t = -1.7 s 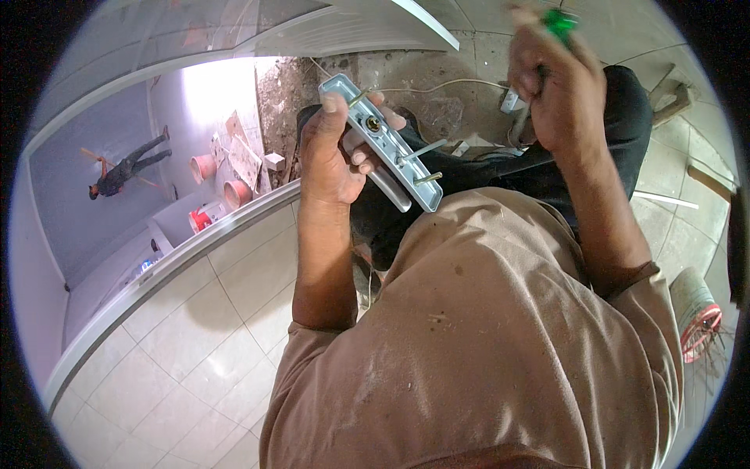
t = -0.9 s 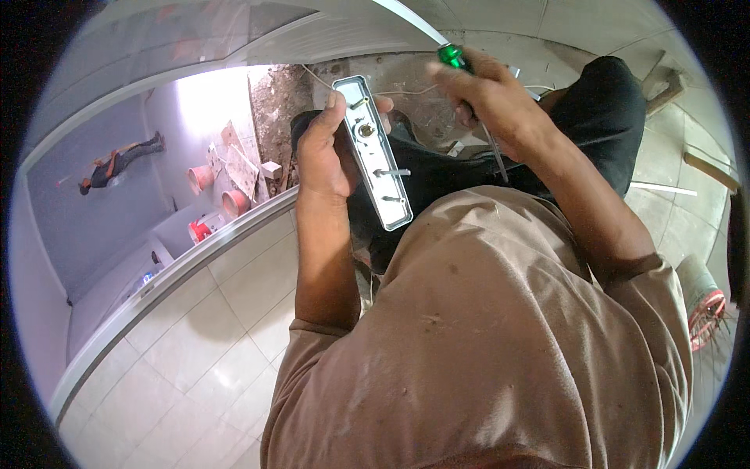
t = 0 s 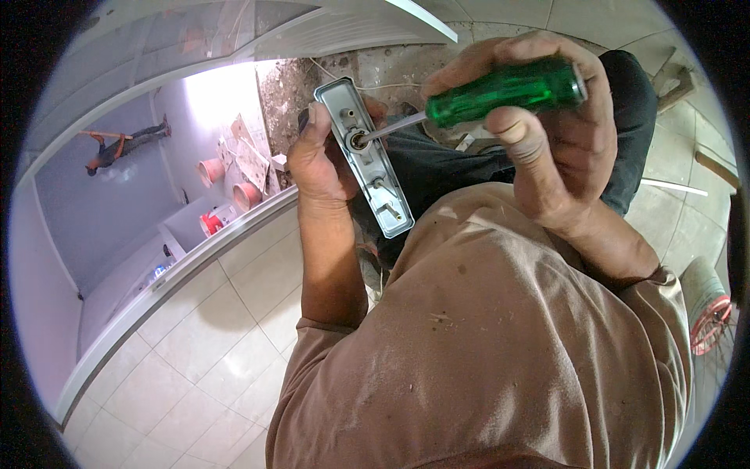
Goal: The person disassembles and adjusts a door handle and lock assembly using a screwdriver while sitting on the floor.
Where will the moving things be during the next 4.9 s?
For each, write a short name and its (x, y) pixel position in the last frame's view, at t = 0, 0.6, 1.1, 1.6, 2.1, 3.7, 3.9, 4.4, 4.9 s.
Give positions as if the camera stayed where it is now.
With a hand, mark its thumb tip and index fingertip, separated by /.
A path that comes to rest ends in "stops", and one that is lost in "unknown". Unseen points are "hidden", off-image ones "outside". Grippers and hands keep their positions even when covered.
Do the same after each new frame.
green-handled screwdriver: (480, 100) (445, 118) (443, 113) (449, 91) (449, 98) (463, 110) (471, 110) (491, 99) (519, 84)
silver door handle backplate: (366, 157) (375, 149) (379, 145) (384, 158) (390, 172) (401, 188) (404, 186) (407, 187) (392, 182)
silver door lever: hidden hidden hidden hidden (387, 209) (370, 187) (373, 185) (379, 184) (368, 184)
left hand: (303, 110)/(349, 94) (313, 97)/(363, 86) (321, 93)/(362, 82) (334, 108)/(372, 102) (343, 127)/(380, 126) (360, 129)/(386, 140) (364, 126)/(394, 138) (373, 130)/(410, 133) (354, 130)/(396, 134)
right hand: (504, 132)/(501, 44) (435, 159)/(449, 65) (442, 152)/(455, 44) (457, 112)/(459, 25) (464, 91)/(466, 39) (494, 90)/(476, 64) (503, 93)/(487, 60) (527, 76)/(524, 41) (503, 48)/(496, 53)

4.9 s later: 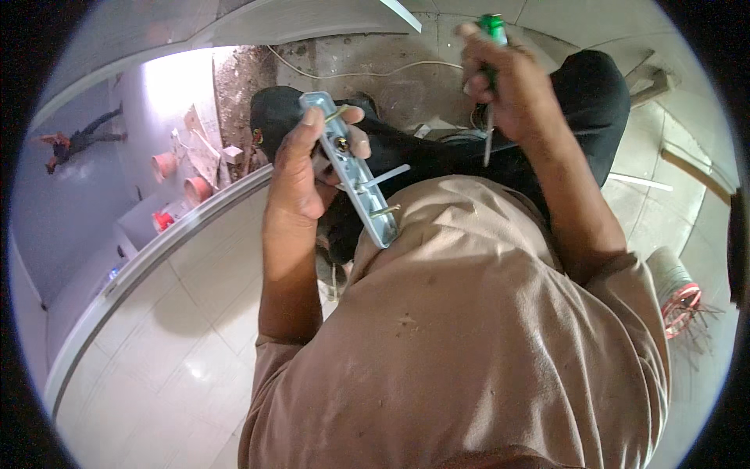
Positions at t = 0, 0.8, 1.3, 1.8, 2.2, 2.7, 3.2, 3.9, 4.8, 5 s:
green-handled screwdriver: (492, 73) (406, 95) (398, 114) (400, 109) (415, 75) (436, 32) (458, 25) (450, 42) (431, 29) (430, 37)
silver door handle backplate: (350, 170) (349, 132) (379, 156) (388, 146) (405, 108) (416, 74) (435, 61) (413, 83) (419, 75) (411, 76)
silver door lever: (325, 172) (346, 152) (369, 183) (373, 170) (340, 140) (326, 82) (316, 80) (321, 93) (348, 77) (355, 97)
left hand: (313, 113)/(357, 119) (305, 81)/(347, 78) (342, 99)/(372, 104) (340, 125)/(385, 122) (318, 130)/(359, 119) (328, 97)/(317, 65) (311, 89)/(332, 68) (339, 116)/(318, 72) (354, 102)/(340, 68) (353, 91)/(353, 71)
right hand: (479, 36)/(471, 41) (359, 116)/(385, 105) (363, 149)/(383, 139) (373, 149)/(390, 128) (388, 95)/(401, 96) (396, 41)/(404, 53) (436, 31)/(413, 40) (398, 64)/(407, 67) (396, 49)/(406, 62) (397, 50)/(400, 57)

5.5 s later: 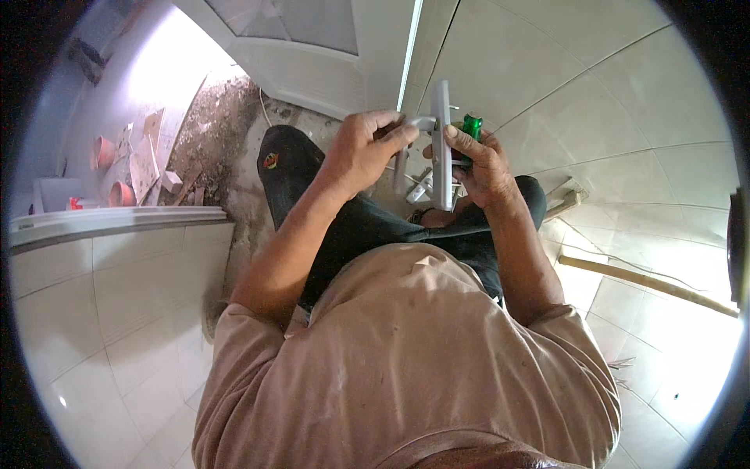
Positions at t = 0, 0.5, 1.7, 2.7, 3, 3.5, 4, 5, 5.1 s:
green-handled screwdriver: (471, 130) (478, 126) (445, 83) (455, 70) (440, 151) (419, 179) (405, 200) (382, 234) (383, 235)
silver door handle backplate: (442, 145) (449, 139) (412, 73) (300, 124) (261, 167) (247, 161) (217, 187) (221, 172) (221, 168)
silver door lever: (403, 150) (423, 117) (364, 43) (345, 110) (290, 129) (264, 132) (198, 151) (207, 164) (208, 161)
left hand: (413, 132)/(408, 134) (419, 133)/(428, 106) (369, 65)/(353, 47) (279, 110)/(296, 98) (236, 150)/(263, 127) (221, 144)/(255, 136) (188, 165)/(202, 153) (196, 172)/(214, 153) (197, 170)/(216, 150)
right hand: (450, 126)/(439, 132) (461, 127)/(441, 124) (412, 86)/(407, 63) (421, 79)/(436, 58) (441, 157)/(441, 146) (419, 184)/(418, 178) (394, 220)/(393, 217) (360, 249)/(360, 250) (361, 251)/(361, 251)

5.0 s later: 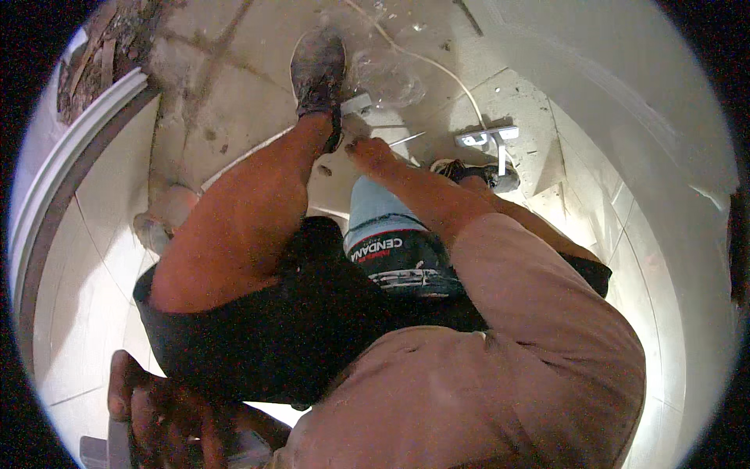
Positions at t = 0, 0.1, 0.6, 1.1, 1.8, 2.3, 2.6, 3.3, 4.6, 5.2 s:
green-handled screwdriver: (393, 143) (393, 142) (408, 144) (587, 348) (542, 426) (538, 419) (554, 424) outside (520, 467) (507, 438)
silver door handle backplate: (176, 453) (173, 456) (275, 463) (382, 442) (528, 422) (524, 414) (516, 415) (499, 421) (496, 410) (477, 396)
silver door lever: (120, 440) (117, 443) (129, 459) (480, 461) (536, 421) (552, 406) (558, 400) (551, 398) (542, 395) (532, 386)
left hand: (107, 433)/(111, 439) (106, 435)/(112, 443) (125, 451)/(131, 443) outside/(416, 427) (546, 438)/(550, 411) (539, 429)/(544, 403) (523, 440)/(545, 395) (507, 450)/(536, 406) (510, 436)/(522, 402) (490, 420)/(490, 388)
right hand: (355, 151)/(353, 148) (354, 153)/(353, 149) (361, 144)/(360, 137) (573, 333)/(580, 311) (534, 430)/(543, 434) (534, 419)/(550, 424) (550, 426)/(566, 421) outside/(547, 468) (512, 462)/(530, 468) (499, 436)/(516, 434)

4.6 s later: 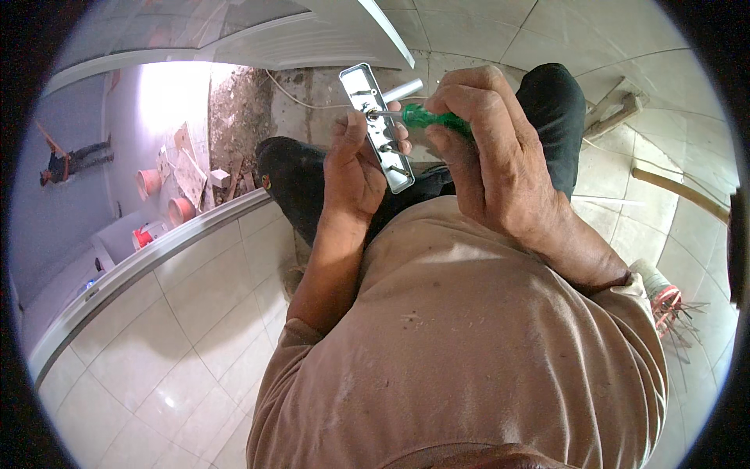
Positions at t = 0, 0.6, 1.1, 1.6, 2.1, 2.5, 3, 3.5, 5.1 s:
green-handled screwdriver: (424, 117) (415, 135) (416, 148) (408, 136) (406, 130) (406, 130) (404, 139) (404, 138) (388, 142)
silver door handle backplate: (379, 129) (363, 135) (355, 127) (371, 108) (370, 106) (375, 110) (379, 121) (377, 122) (364, 130)
silver door lever: (401, 91) (373, 97) (343, 114) (361, 102) (359, 104) (365, 97) (370, 92) (367, 94) (356, 99)
left hand: (351, 111)/(367, 103) (347, 123)/(346, 119) (326, 119)/(338, 120) (347, 109)/(353, 109) (348, 109)/(352, 106) (354, 115)/(363, 102) (351, 116)/(364, 103) (352, 116)/(363, 102) (335, 122)/(349, 112)
right hand: (427, 135)/(433, 99) (426, 151)/(431, 128) (422, 157)/(432, 148) (411, 145)/(416, 136) (411, 139)/(408, 124) (411, 144)/(410, 130) (403, 142)/(403, 130) (404, 139)/(406, 127) (386, 149)/(386, 140)

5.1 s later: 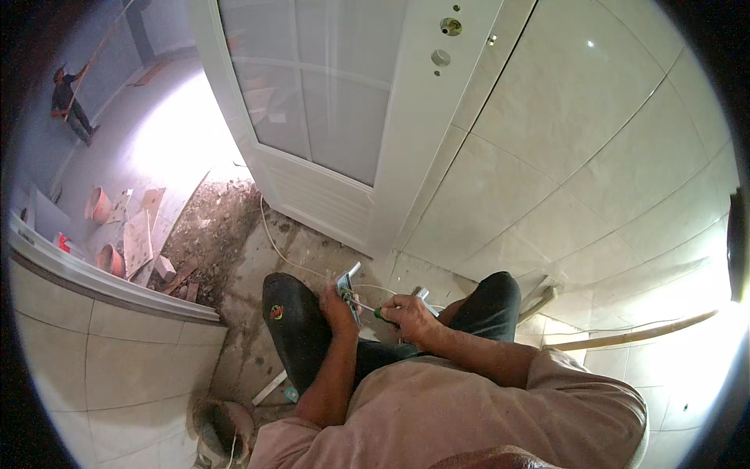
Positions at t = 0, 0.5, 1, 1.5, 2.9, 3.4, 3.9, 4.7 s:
green-handled screwdriver: (382, 314) (376, 319) (376, 318) (424, 293) (480, 269) (518, 147) (488, 89) (486, 117)
silver door handle backplate: (349, 300) (342, 301) (343, 301) (345, 303) (463, 201) (443, 89) (450, 52) (438, 84)
silver door lever: (353, 272) (347, 270) (350, 274) (366, 273) (435, 192) (412, 66) (400, 27) (402, 61)
left hand: (328, 284)/(342, 280) (323, 286)/(336, 285) (324, 285)/(336, 287) (332, 280)/(351, 279) (440, 205)/(435, 181) (419, 83)/(428, 61) (418, 42)/(411, 12) (416, 73)/(401, 56)
right hand: (381, 319)/(379, 312) (373, 322)/(371, 312) (381, 328)/(372, 319) (410, 294)/(412, 281) (489, 247)/(459, 238) (487, 129)/(485, 118) (445, 76)/(453, 77) (445, 106)/(449, 107)

